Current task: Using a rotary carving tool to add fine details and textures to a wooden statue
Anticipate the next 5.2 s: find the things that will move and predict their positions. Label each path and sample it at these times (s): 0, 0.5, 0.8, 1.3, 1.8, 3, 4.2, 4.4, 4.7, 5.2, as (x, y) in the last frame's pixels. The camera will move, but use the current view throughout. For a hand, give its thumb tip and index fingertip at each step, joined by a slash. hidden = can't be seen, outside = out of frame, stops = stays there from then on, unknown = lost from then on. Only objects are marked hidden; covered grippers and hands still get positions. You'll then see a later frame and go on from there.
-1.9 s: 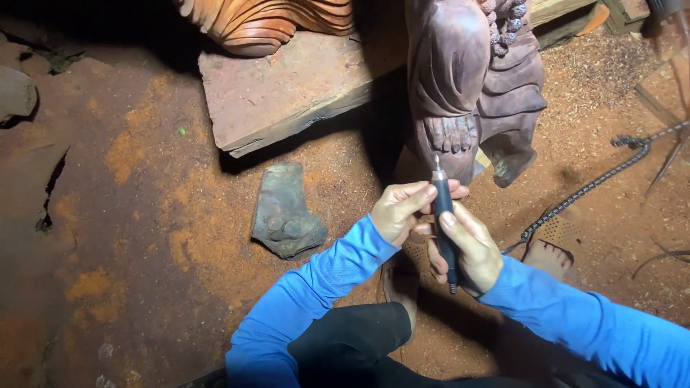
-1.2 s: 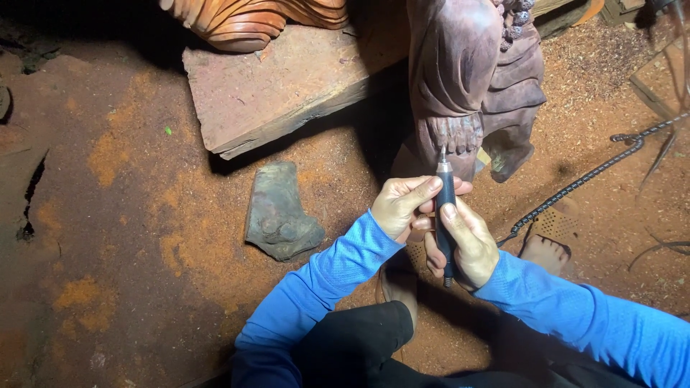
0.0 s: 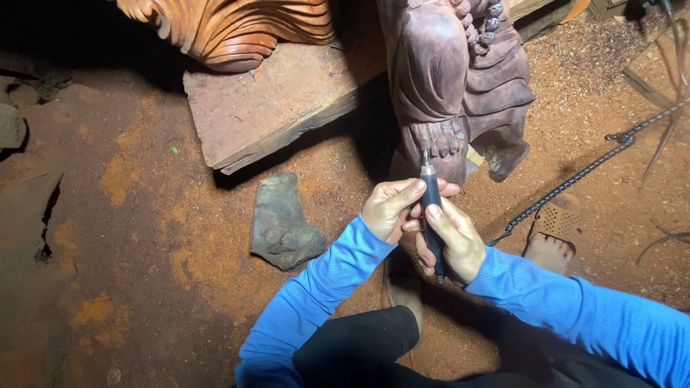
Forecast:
right hand: (437, 207)/(419, 214) (438, 205)/(419, 213) (437, 214)/(417, 219) (434, 203)/(409, 196) (436, 203)/(410, 197) (441, 206)/(416, 201) stops

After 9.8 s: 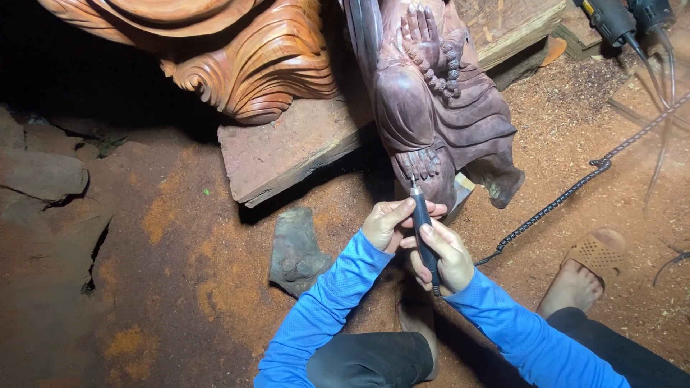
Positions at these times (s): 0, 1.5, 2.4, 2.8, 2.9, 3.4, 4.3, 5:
black rotary carving tool: (424, 231) (425, 232) (424, 230) (425, 230) (425, 231) (428, 232) (436, 231) (439, 231)
right hand: (430, 225)/(409, 222) (430, 228)/(412, 226) (430, 223)/(409, 224) (429, 222)/(408, 224) (429, 222)/(408, 225) (433, 225)/(413, 225) (437, 237)/(439, 199) (442, 236)/(445, 199)

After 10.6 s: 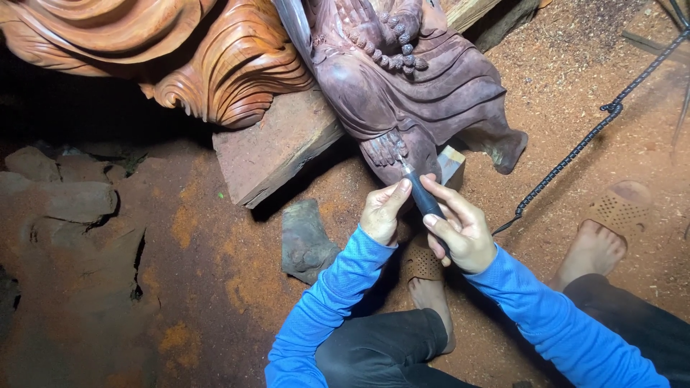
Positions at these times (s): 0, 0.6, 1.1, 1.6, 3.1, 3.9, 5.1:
black rotary carving tool: (430, 209) (432, 206) (454, 210) (564, 180) (482, 234) (388, 145) (375, 132)
left hand: (408, 180)/(422, 176) (407, 181)/(420, 178) (404, 209)/(418, 202) (386, 273)/(395, 262) (407, 277)/(413, 272) (396, 160)/(393, 128) (383, 153)/(374, 124)
right hand: (432, 219)/(427, 181) (433, 215)/(427, 177) (456, 220)/(457, 169) (570, 182)/(609, 123) (479, 253)/(495, 184) (417, 176)/(362, 144) (402, 155)/(354, 124)

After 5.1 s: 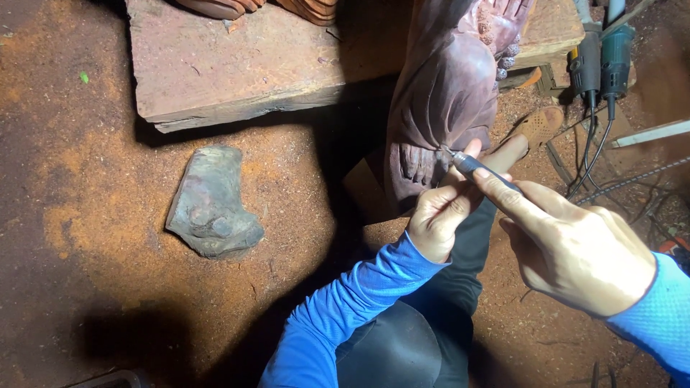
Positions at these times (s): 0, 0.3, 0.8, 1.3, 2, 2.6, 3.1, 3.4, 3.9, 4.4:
left hand: (472, 201)/(493, 170) (474, 197)/(491, 168) (476, 197)/(490, 169) (480, 194)/(493, 171) (481, 193)/(495, 178) (478, 192)/(485, 200) (477, 190)/(494, 178) (478, 191)/(493, 172) (478, 194)/(491, 180) (480, 192)/(494, 195)
right hand: (519, 228)/(489, 164) (520, 227)/(491, 162) (521, 219)/(492, 161) (535, 221)/(495, 164) (542, 215)/(494, 158) (540, 219)/(493, 158) (533, 220)/(490, 158) (532, 221)/(487, 161) (533, 222)/(491, 165) (536, 217)/(494, 162)

